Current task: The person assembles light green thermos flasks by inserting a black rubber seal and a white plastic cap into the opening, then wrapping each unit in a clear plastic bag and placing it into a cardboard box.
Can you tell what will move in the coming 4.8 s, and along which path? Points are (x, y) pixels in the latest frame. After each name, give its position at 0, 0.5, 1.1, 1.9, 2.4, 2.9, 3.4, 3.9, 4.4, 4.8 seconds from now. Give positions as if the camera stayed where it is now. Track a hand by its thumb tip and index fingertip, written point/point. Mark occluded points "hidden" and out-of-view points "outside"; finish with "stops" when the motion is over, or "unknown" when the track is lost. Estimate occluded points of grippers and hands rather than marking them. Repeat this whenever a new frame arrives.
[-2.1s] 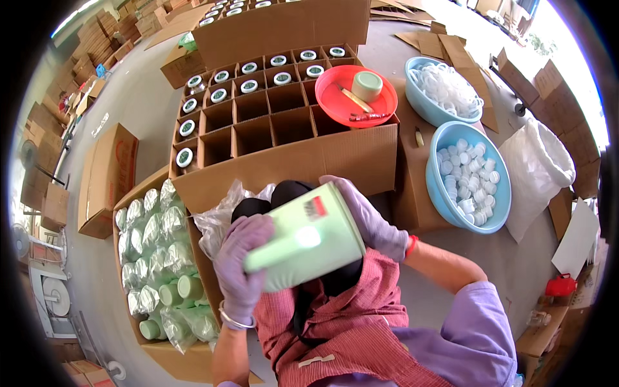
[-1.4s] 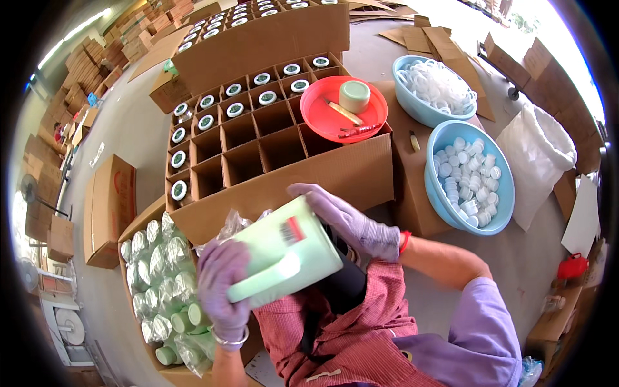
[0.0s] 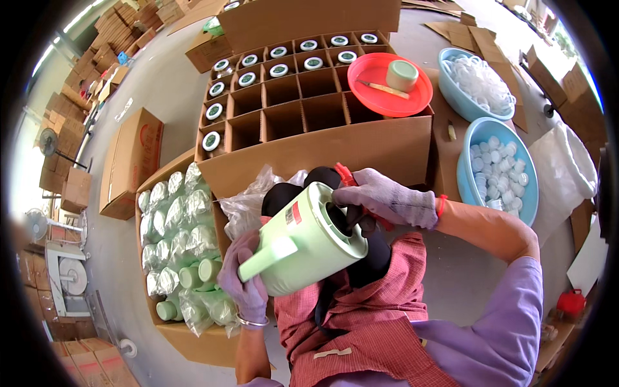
light green thermos flask: (305, 242) (311, 249) (267, 234) (275, 217) (270, 209) (264, 210) (258, 219) (255, 189) (254, 190) (257, 233)
light green cup lid: (401, 75) (401, 75) (401, 75) (401, 75) (401, 75) (401, 75) (401, 75) (401, 69) (308, 170) (306, 173)
red two-pronged wrench: (360, 195) (378, 96) (393, 105) stops
white plastic stopper: hidden hidden hidden (359, 204) (344, 179) (337, 170) (322, 185) (297, 169) hidden hidden
left hand: (246, 250)/(250, 239) (277, 267)/(271, 231) (278, 273)/(266, 252) (270, 260)/(281, 247) (277, 246)/(282, 236) (277, 243)/(278, 235) (274, 244)/(278, 235) (257, 228)/(259, 217) (251, 234)/(257, 225) (255, 271)/(232, 264)
right hand: (336, 202)/(342, 213) (381, 101)/(381, 97) (474, 187)/(483, 184) (337, 208)/(337, 169) (334, 170)/(316, 159) (333, 138)/(319, 146) (312, 168)/(311, 160) (380, 75)/(390, 54) (315, 219)/(298, 163) (306, 150)/(287, 151)

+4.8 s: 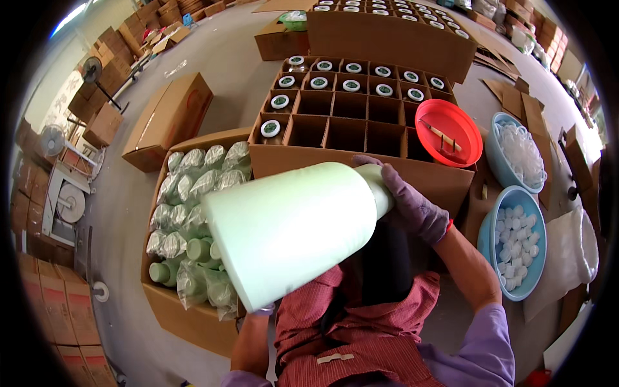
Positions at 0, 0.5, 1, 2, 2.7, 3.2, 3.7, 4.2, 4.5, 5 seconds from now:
light green thermos flask: (295, 230) (306, 197) (354, 291) (354, 296) (340, 293) (146, 280) (151, 269) (166, 270) (170, 263) (170, 263)
light green thermos flask: (169, 274) (169, 274) (169, 274) (169, 274) (169, 274) (169, 274) (169, 274) (169, 274) (169, 274) (138, 266)
light green cup lid: (374, 190) (392, 178) (358, 245) (365, 250) (344, 245) (129, 303) (134, 249) (159, 267) (164, 279) (164, 279)
light green cup lid: (160, 273) (160, 273) (160, 273) (160, 273) (160, 273) (160, 273) (160, 273) (160, 273) (160, 273) (125, 263)
clear plastic bag: (316, 182) (316, 182) (316, 182) (350, 210) (340, 278) (137, 293) (130, 260) (154, 267) (179, 243) (179, 243)
left hand: (275, 265)/(256, 252) (302, 252)/(299, 229) (266, 253)/(252, 234) (311, 286)/(318, 277) (310, 319)/(314, 304) (171, 302)/(172, 297) (149, 277)/(146, 274) (175, 285)/(172, 283) (156, 275)/(151, 273) (138, 266)/(113, 260)
right hand: (382, 169)/(356, 164) (391, 172)/(372, 154) (356, 241)/(341, 227) (409, 245)/(408, 241) (388, 333)/(395, 326) (255, 272)/(241, 263) (236, 266)/(228, 259) (234, 264)/(224, 251) stops

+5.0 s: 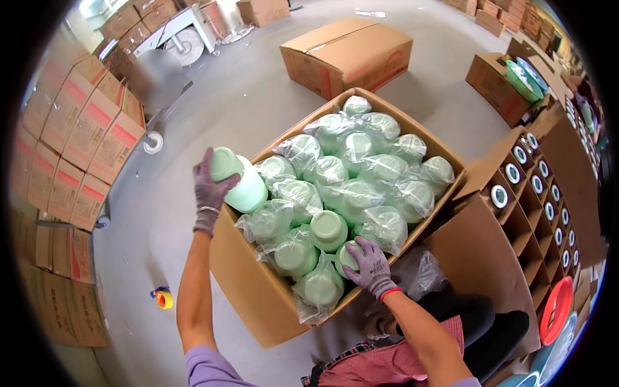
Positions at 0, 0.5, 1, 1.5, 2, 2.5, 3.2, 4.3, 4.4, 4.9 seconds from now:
light green thermos flask: (242, 187) (468, 380) (453, 386) (450, 384) (523, 371) (501, 317) (495, 319) (512, 303) (514, 291) outside
light green cup lid: (223, 165) (509, 317) (495, 343) (563, 309) stops
wooden-handled knife: (556, 311) (556, 311) (556, 311) (556, 311) (578, 309) (466, 360) (439, 365) (560, 305) (560, 306) (557, 312)
left hand: (236, 180)/(208, 149) (478, 312)/(497, 234) (498, 340)/(496, 309) (476, 372)/(479, 345) outside/(554, 324) (481, 361)/(508, 349) (480, 362)/(491, 345) (486, 341)/(486, 301) (485, 336)/(475, 285) (481, 346)/(477, 337)
right hand: (344, 268)/(348, 245) outside/(539, 308) (492, 359)/(511, 328) (556, 295)/(559, 292) unknown

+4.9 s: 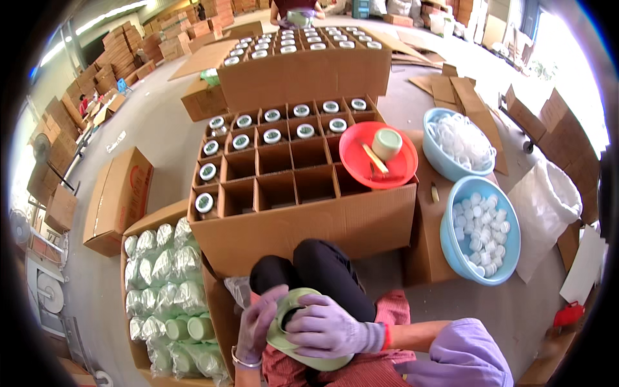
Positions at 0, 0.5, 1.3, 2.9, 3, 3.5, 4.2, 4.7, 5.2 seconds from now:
light green thermos flask: (314, 341) (309, 335) (309, 335) (309, 335) (309, 335) (268, 361) (254, 327) (314, 329) (304, 330)
green thermos base with black plug: (295, 319) (294, 316) (247, 243) (278, 173) (278, 173) (278, 173) (278, 173) (285, 168) (282, 254)
silver glass thermos liner: (204, 204) (204, 204) (204, 204) (265, 283) (267, 311) (304, 357) (305, 335) (306, 317) (296, 316)
left hand: (272, 305)/(282, 295) (218, 326)/(244, 311) (269, 279)/(256, 252) (223, 283)/(233, 246) (251, 325)/(243, 272) (248, 372)/(241, 351) (231, 336)/(225, 313) (304, 291)/(293, 276) (296, 296)/(285, 254)
right hand: (298, 350)/(295, 341) (341, 284)/(335, 258) (262, 247)/(253, 229) (348, 308)/(323, 266) (361, 333)/(347, 297) (315, 367)/(276, 332) (327, 351)/(312, 321) (286, 171)/(264, 161) (287, 260)/(277, 257)

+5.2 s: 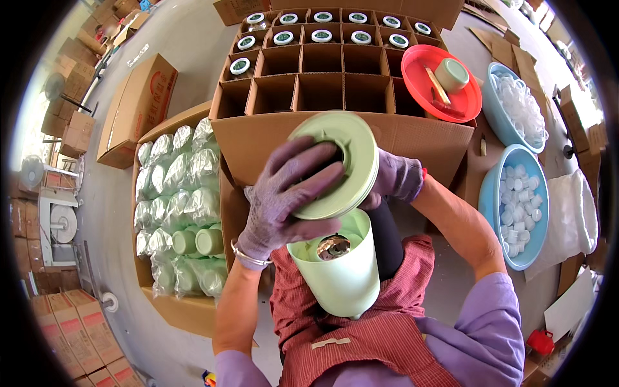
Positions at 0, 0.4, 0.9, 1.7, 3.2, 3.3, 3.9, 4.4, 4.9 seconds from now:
light green thermos flask: (339, 269) (346, 276) (385, 284) (380, 244) (301, 213) (291, 209) (299, 212) (319, 229) (343, 263)
red two-pronged wrench: (445, 106) (445, 106) (445, 106) (445, 106) (444, 100) (440, 105) (397, 203) (387, 196) (430, 82)
green thermos base with black plug: (331, 164) (335, 233) (417, 251) (438, 228) (325, 195) (315, 189) (322, 191) (354, 212) (318, 225)
left hand: (337, 221)/(335, 165) (331, 260)/(335, 226) (337, 256)/(344, 240) (355, 260)/(369, 242) (234, 203)/(235, 188) (227, 204)/(222, 191) (258, 188)/(263, 183) (252, 224)/(249, 208) (298, 268)/(302, 245)
right hand: (332, 174)/(319, 168) (333, 198)/(321, 185) (409, 256)/(424, 239) (420, 214)/(406, 180) (427, 106)/(427, 98) (436, 104)/(437, 98) (391, 197)/(383, 185) (367, 212)/(372, 196) (423, 87)/(428, 83)

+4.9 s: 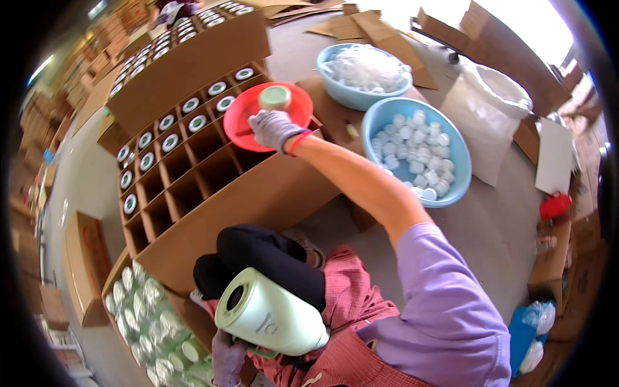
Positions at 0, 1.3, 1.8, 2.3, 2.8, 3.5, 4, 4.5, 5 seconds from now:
light green thermos flask: (271, 314) (211, 298) (192, 288) (194, 294) (191, 294) (178, 255) (158, 293) (153, 305) (232, 351)
light green cup lid: (275, 99) (275, 99) (275, 99) (275, 99) (275, 99) (265, 97) (194, 239) (194, 242) (209, 310)
red two-pronged wrench: (250, 130) (267, 137) (267, 137) (267, 137) (267, 137) (267, 137) (267, 137) hidden hidden
white plastic stopper: hidden (247, 277) (217, 262) (208, 268) (205, 258) (215, 219) hidden hidden hidden
left hand: (247, 336)/(240, 318) (226, 336)/(233, 319) (206, 328)/(217, 309) (216, 332)/(218, 311) (221, 328)/(221, 314) (196, 299)/(191, 288) (201, 321)/(187, 307) (207, 315)/(200, 302) (263, 350)/(255, 335)
right hand: (253, 135)/(256, 127) (239, 313)/(218, 254) (215, 287)/(187, 249) (208, 285)/(180, 250) (208, 268)/(184, 236) (257, 109)/(252, 80) (206, 261)/(181, 202) (210, 257)/(179, 230) (223, 315)/(196, 315)

